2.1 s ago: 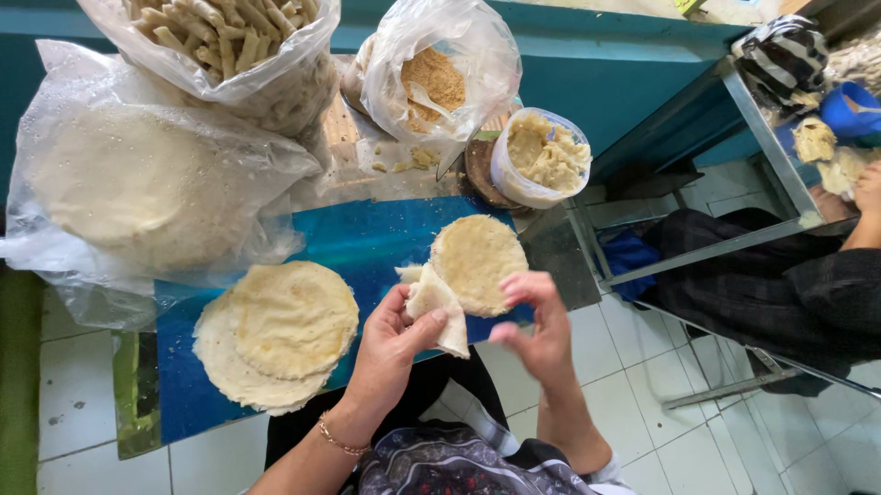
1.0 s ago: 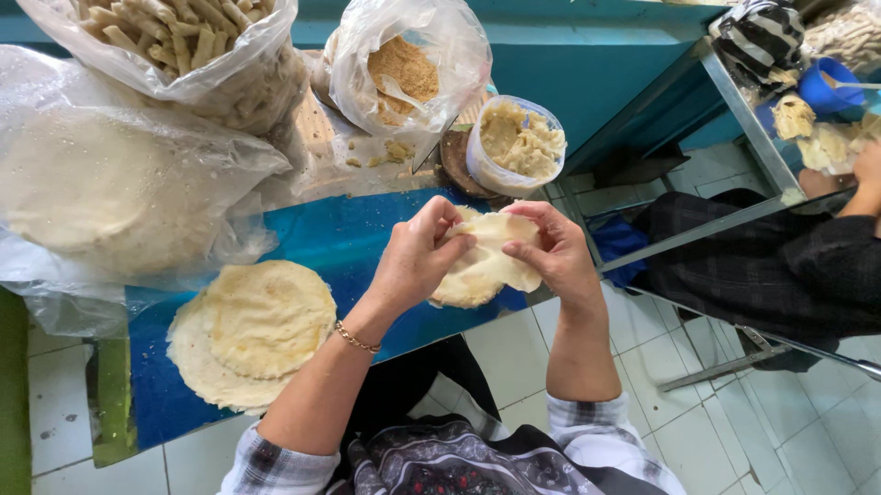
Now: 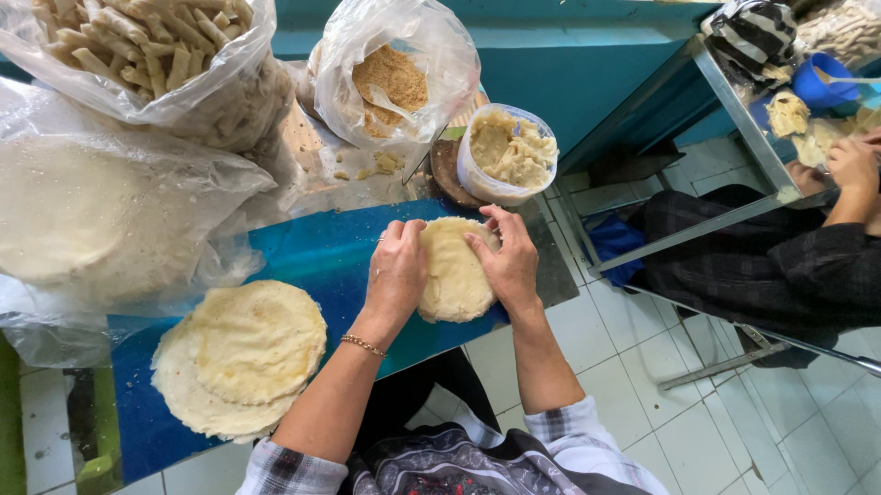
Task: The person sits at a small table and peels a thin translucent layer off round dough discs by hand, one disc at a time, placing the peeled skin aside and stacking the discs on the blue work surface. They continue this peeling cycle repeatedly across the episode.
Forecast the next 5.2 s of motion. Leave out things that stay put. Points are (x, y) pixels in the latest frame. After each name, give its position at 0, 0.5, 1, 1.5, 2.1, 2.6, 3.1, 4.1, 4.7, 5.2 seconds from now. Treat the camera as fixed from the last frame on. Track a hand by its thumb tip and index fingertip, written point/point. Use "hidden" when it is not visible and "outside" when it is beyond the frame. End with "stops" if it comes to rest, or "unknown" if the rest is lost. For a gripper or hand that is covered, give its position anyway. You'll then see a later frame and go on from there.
yellowish layered dough disc: (257, 341) (257, 341) (257, 341) (257, 341) (300, 277) (378, 308) (367, 312) (372, 313) (379, 337) (347, 355)
left hand: (418, 246)/(422, 226) (405, 262)/(405, 244) (413, 293)/(415, 274) (265, 377)/(256, 365) (319, 355)/(288, 313) (341, 305)/(370, 259) (334, 312)/(363, 264) (379, 349)/(364, 269) (377, 375)/(391, 274) (334, 377)/(367, 283)
right hand: (468, 235)/(481, 213) (491, 243)/(497, 231) (460, 289)/(459, 279) (354, 371)/(347, 347) (354, 284)/(351, 281) (391, 357)/(396, 337) (395, 352)/(393, 345) (408, 329)/(406, 329) (412, 354)/(423, 345) (428, 331)/(427, 295)

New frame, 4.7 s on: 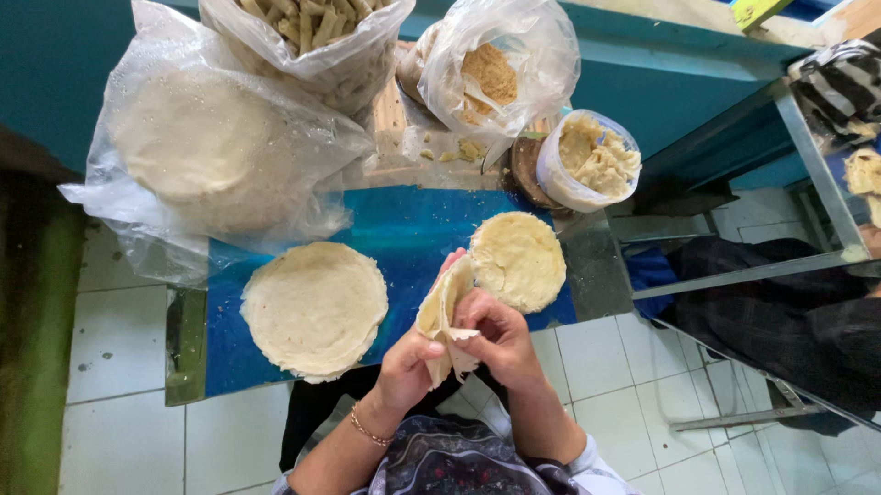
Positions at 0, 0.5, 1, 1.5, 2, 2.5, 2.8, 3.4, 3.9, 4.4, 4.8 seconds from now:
yellowish layered dough disc: (442, 311) (418, 318) (350, 330) (334, 335) (340, 336) (354, 333) (423, 311) (430, 306) (423, 304) (424, 310) (433, 310)
thin round dough skin: hidden (463, 319) (533, 295) (556, 211) (515, 250) (514, 255) stops
left hand: (433, 346)/(455, 256) (397, 339)/(431, 260) (294, 347)/(344, 264) (282, 354)/(318, 272) (292, 355)/(325, 274) (304, 349)/(344, 273) (386, 314)/(412, 255) (387, 330)/(430, 254) (383, 345)/(410, 255) (425, 352)/(420, 260) (431, 345)/(438, 296)
right hand: (459, 338)/(471, 331) (475, 319)/(477, 285) (556, 301)/(565, 277) (546, 247)/(554, 221) (512, 293)/(504, 280) (510, 313)/(498, 296) (464, 352)/(468, 338) (423, 354)/(431, 345) (427, 363)/(437, 343) (448, 342)/(446, 340) (456, 335)/(457, 331)

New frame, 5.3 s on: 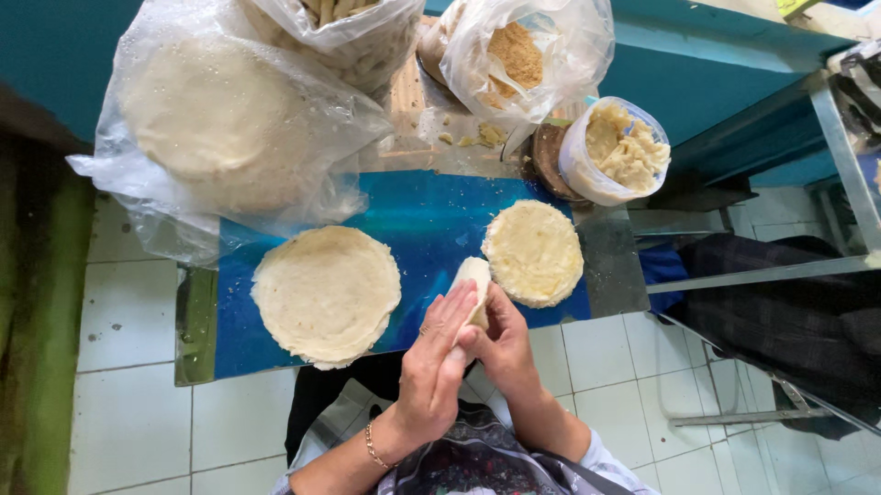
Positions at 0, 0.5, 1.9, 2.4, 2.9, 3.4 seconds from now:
yellowish layered dough disc: (471, 289) (453, 318) (308, 306) (319, 316) (339, 324) (376, 325)
thin round dough skin: hidden hidden (553, 289) (527, 242) (526, 252) (522, 254)
left hand: (455, 346)/(471, 295) (443, 310)/(449, 300) (281, 311)/(277, 282) (286, 318)/(280, 289) (309, 320)/(306, 291) (348, 319)/(352, 295)
right hand: (469, 333)/(468, 297) (473, 321)/(489, 314) (591, 278)/(582, 257) (525, 269)/(520, 257) (502, 291)/(504, 274) (538, 286)/(549, 278)

